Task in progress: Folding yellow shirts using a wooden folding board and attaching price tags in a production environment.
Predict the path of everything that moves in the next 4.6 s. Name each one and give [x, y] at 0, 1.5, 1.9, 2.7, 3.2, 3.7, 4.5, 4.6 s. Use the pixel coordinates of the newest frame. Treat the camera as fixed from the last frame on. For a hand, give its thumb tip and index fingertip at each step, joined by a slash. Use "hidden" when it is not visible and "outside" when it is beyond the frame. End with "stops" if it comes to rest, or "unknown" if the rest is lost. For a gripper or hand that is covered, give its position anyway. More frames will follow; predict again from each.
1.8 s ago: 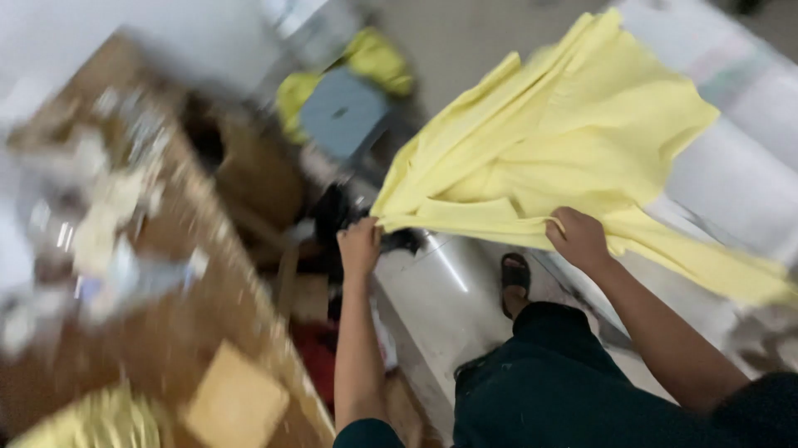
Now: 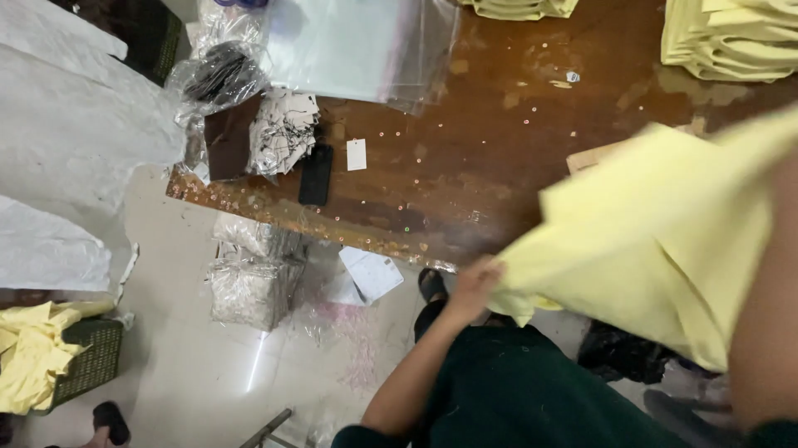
yellow long-sleeved shirt: [655, 236] [544, 185] [545, 187] [545, 187] [545, 191] [527, 186] stops
wooden folding board: [592, 159] [592, 159] [713, 249] [760, 196] [472, 198] [432, 199] [425, 189] [423, 187]
left hand: [501, 271]/[505, 268] [453, 136]/[450, 116] [433, 159]/[424, 142] [475, 228]/[479, 209] [352, 219]/[355, 209] [356, 208]/[350, 199] [356, 202]/[352, 189] [356, 203]/[350, 189]
right hand: [753, 61]/[734, 40] [613, 175]/[638, 163] [724, 220]/[733, 215] [689, 204]/[693, 211] [500, 157]/[501, 149] [416, 185]/[419, 162] [489, 302]/[503, 281] [494, 307]/[508, 285]

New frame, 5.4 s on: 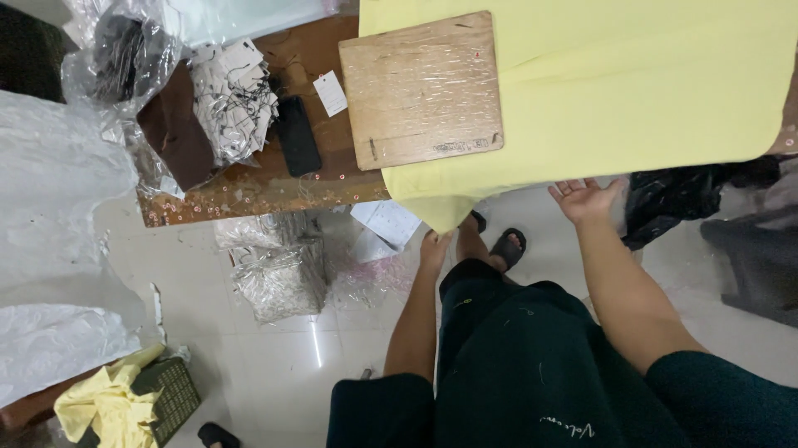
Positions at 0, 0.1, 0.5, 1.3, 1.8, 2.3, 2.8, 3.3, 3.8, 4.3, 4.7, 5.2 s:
yellow long-sleeved shirt: [580, 87] [579, 86] [584, 102] [597, 17] [597, 10] outside outside outside outside outside [594, 39] [594, 47]
left hand: [452, 230]/[443, 223] [449, 239]/[439, 231] [421, 231]/[404, 215] [430, 188]/[407, 180] [427, 195]/[419, 193] [469, 139]/[464, 141] [497, 124]/[482, 107] [458, 121]/[449, 104] outside outside [417, 51]/[414, 64] [409, 63]/[409, 81]
right hand: [624, 179]/[590, 171] [631, 184]/[601, 173] [679, 182]/[673, 153] [548, 152]/[561, 125] [728, 121]/[737, 102] [592, 131]/[597, 82] outside outside outside outside [760, 7]/outside [771, 39]/[772, 34]

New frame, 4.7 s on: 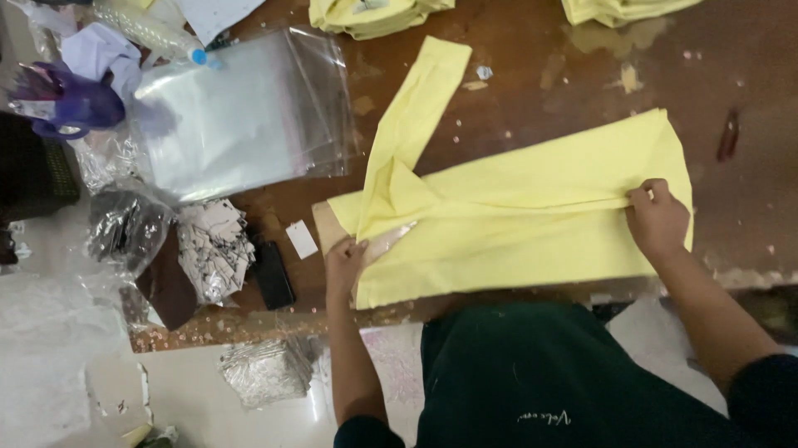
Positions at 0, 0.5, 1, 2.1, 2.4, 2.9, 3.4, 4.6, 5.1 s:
yellow long-sleeved shirt: [517, 209] [516, 223] [514, 232] [522, 223] [502, 228] [499, 244] [494, 261] [477, 251] [498, 239]
left hand: [364, 240]/[362, 249] [357, 254]/[359, 266] [363, 251]/[342, 239] [411, 238]/[392, 215] [407, 238]/[388, 214] [348, 287]/[344, 277] [351, 285]/[372, 272] [402, 293]/[392, 264] [445, 274]/[437, 249]
right hand: [641, 200]/[636, 193] [650, 232]/[650, 230] [616, 245]/[624, 226] [444, 95]/[454, 98] [415, 117]/[409, 111] [437, 385]/[427, 394] [396, 201]/[387, 191] [389, 262]/[392, 233] [579, 203]/[602, 178]

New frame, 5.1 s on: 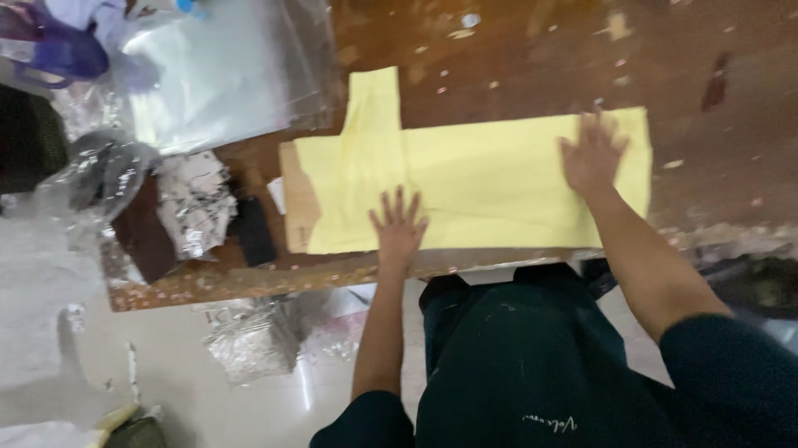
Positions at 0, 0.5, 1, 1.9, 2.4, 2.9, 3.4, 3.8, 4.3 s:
yellow long-sleeved shirt: [480, 184] [491, 183] [482, 184] [447, 184] [443, 180] [377, 194] [345, 188] [337, 181] [408, 170]
wooden folding board: [298, 199] [298, 199] [298, 199] [298, 199] [298, 199] [298, 199] [283, 195] [297, 175] [459, 225]
left hand: [427, 220]/[419, 195] [617, 259]/[605, 217] [622, 249]/[622, 215] [603, 255]/[585, 224] [574, 250]/[539, 222] [368, 247]/[375, 242] [318, 248]/[314, 260] [308, 245]/[292, 253] [413, 261]/[412, 252]
right hand: [562, 145]/[585, 120] [631, 148]/[657, 125] [627, 134]/[639, 122] [597, 164]/[581, 154] [563, 180]/[544, 173] [331, 199]/[342, 177] [313, 144]/[319, 131] [350, 137]/[345, 121] [445, 143]/[430, 127]

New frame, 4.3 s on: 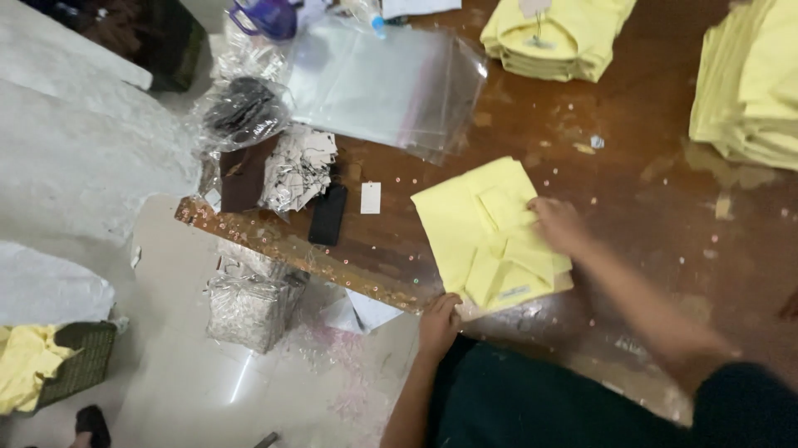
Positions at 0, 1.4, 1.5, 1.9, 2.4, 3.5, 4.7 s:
yellow long-sleeved shirt: [493, 234] [491, 229] [492, 230] [502, 232] [494, 230] [495, 230] [544, 266]
wooden folding board: [511, 302] [526, 313] [546, 333] [674, 349] [683, 263] stops
left hand: [457, 312]/[461, 304] [483, 226]/[491, 206] [482, 226]/[491, 207] [489, 223]/[505, 212] [460, 261]/[434, 256] [481, 251]/[489, 241] [467, 240]/[463, 236]
right hand: [535, 228]/[527, 209] [519, 325]/[517, 323] [558, 373]/[555, 369] [658, 416]/[663, 413] [555, 224]/[567, 225] [477, 230]/[492, 242] [532, 264]/[544, 278]

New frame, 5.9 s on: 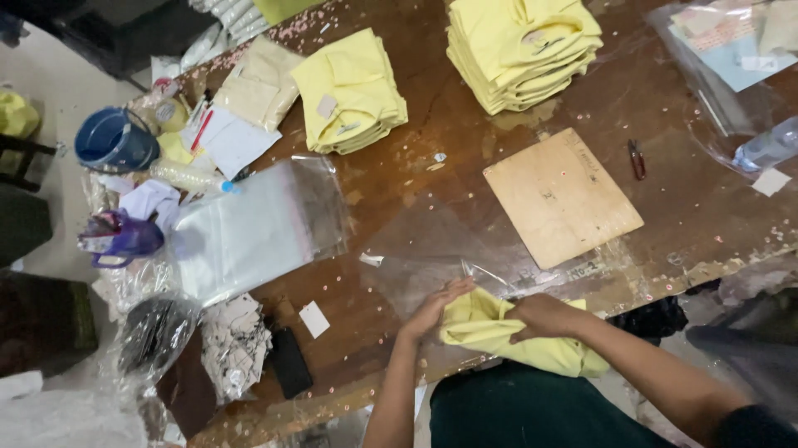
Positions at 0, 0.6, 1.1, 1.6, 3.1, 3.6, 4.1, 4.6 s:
yellow long-sleeved shirt: [517, 333] [527, 316] [551, 305] [509, 291] [436, 272] [434, 261] stops
clear plastic bag: [430, 259] [413, 250] [374, 287] [381, 259] [320, 272] stops
left hand: [458, 290]/[476, 283] [454, 303]/[456, 289] [371, 310]/[333, 328] [337, 293]/[336, 296] [434, 318]/[422, 296] [359, 330]/[351, 327] [266, 343]/[257, 338] [258, 309]/[243, 299]
right hand: [515, 339]/[505, 322] [525, 329]/[520, 314] [535, 317]/[542, 306] [495, 297]/[508, 292] [480, 288]/[479, 263] [466, 300]/[465, 273] [448, 304]/[450, 276] [443, 300]/[448, 273]

